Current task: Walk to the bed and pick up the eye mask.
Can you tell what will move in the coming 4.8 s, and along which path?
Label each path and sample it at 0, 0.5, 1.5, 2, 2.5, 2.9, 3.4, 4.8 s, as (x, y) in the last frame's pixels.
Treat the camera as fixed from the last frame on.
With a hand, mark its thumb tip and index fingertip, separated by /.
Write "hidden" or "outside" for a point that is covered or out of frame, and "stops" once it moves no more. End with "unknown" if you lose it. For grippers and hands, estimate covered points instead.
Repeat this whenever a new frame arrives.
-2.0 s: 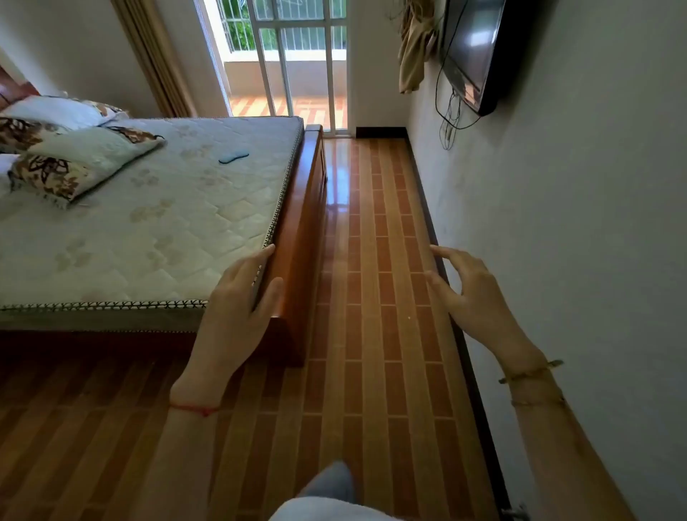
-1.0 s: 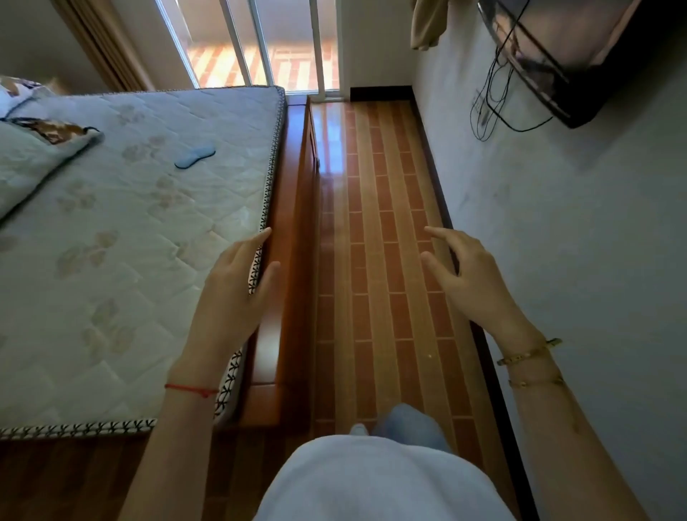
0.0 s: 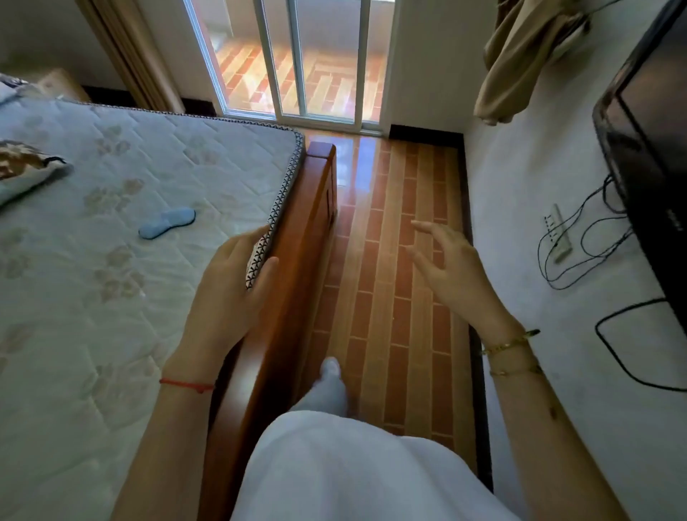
light blue eye mask: (167, 221) (167, 221) (167, 221) (167, 221) (167, 221) (167, 221) (168, 222) (218, 226)
left hand: (274, 260)/(269, 225) (249, 142)/(239, 123) (207, 133)/(187, 127) (201, 137)/(178, 134) (159, 176)/(143, 177) (150, 210)/(137, 213) (154, 227)/(142, 233) (230, 223)/(214, 223)
right hand: (408, 247)/(411, 220) (333, 123)/(331, 110) (253, 102)/(242, 98) (231, 105)/(220, 105) (186, 144)/(181, 144) (177, 187)/(174, 187) (182, 202)/(183, 203) (228, 205)/(230, 208)

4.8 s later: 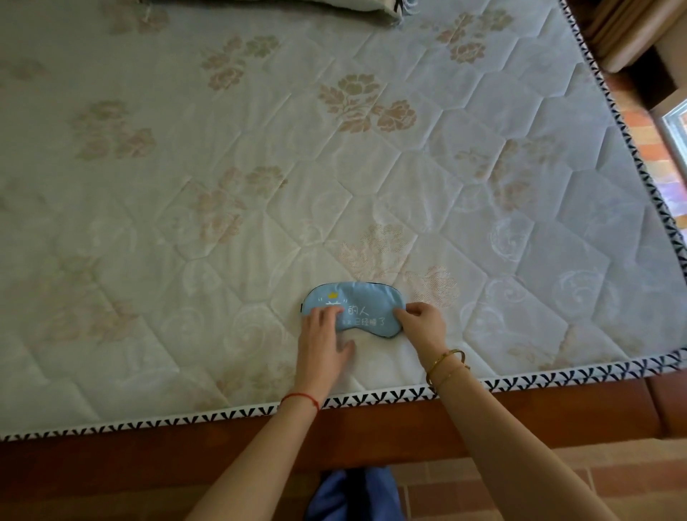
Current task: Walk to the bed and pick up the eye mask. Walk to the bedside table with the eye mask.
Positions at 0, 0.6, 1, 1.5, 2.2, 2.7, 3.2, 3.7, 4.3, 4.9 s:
light blue eye mask: (353, 307) (336, 302) (341, 312) (359, 316) (359, 316) (362, 313) (397, 423) outside hidden hidden
left hand: (353, 339)/(343, 308) (342, 312)/(334, 297) (332, 338)/(330, 313) (342, 330)/(341, 299) (347, 329)/(332, 298) (350, 332)/(334, 298) (363, 481)/(338, 376) outside unknown
right hand: (398, 311)/(397, 311) (355, 287)/(346, 285) (349, 323)/(336, 316) (373, 317)/(378, 289) (381, 314)/(386, 306) (386, 313)/(391, 310) (458, 431)/(441, 404) outside unknown

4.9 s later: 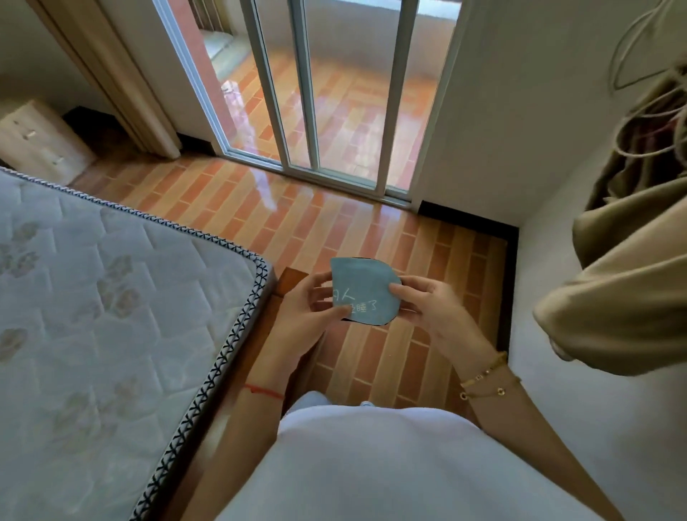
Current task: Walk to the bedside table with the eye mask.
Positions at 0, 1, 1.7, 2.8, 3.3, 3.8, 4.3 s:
light blue eye mask: (365, 290) (362, 103) (274, 46) outside outside outside outside
left hand: (352, 311)/(341, 277) (355, 112)/(342, 96) (274, 56)/(256, 46) (111, 10)/(89, 2) outside outside outside
right hand: (389, 284)/(385, 279) (376, 98)/(375, 96) (283, 38)/(280, 42) outside outside outside outside

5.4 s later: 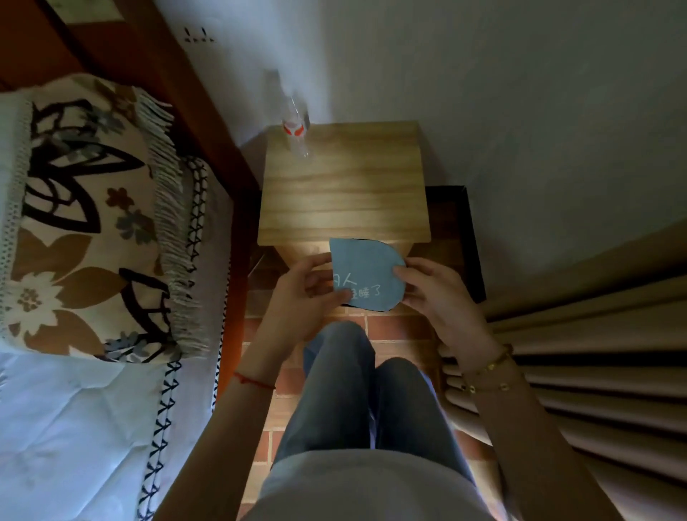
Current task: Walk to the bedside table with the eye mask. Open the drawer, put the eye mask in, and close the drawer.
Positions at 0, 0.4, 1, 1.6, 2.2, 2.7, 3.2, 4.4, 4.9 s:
light blue eye mask: (367, 274) (358, 286) (358, 289) (369, 284) (370, 300) (367, 308) (364, 302) (348, 263) (347, 263)
light wooden drawer with lock and metal handle: (322, 250) (322, 250) (322, 250) (342, 252) (343, 279) (343, 301) stops
left hand: (348, 295)/(337, 256) (345, 301)/(339, 275) (338, 284)/(342, 279) (340, 257)/(343, 261) (339, 288)/(342, 291) (342, 308)/(342, 309) (342, 304)/(346, 309) (336, 273)/(332, 258) (336, 274)/(334, 262)
right hand: (393, 267)/(395, 260) (373, 284)/(372, 280) (370, 288)/(370, 284) (380, 283)/(382, 280) (383, 297)/(383, 294) (380, 306)/(378, 303) (378, 301)/(376, 294) (361, 262)/(362, 256) (358, 260)/(358, 256)

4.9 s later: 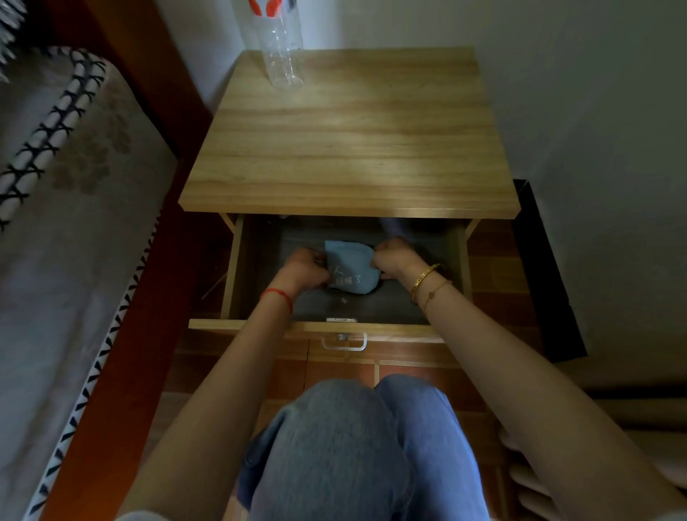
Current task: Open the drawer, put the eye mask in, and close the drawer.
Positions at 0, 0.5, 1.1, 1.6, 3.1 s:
light wooden drawer with lock and metal handle: (343, 333) (343, 333) (343, 333) (343, 337) (346, 244)
left hand: (331, 281)/(330, 263) (311, 266)/(304, 244) (320, 351)/(319, 345) (312, 339)/(318, 333) (323, 245)/(324, 241)
right hand: (372, 260)/(372, 256) (398, 250)/(392, 249) (406, 345)/(401, 358) (396, 342)/(388, 341) (384, 249)/(387, 234)

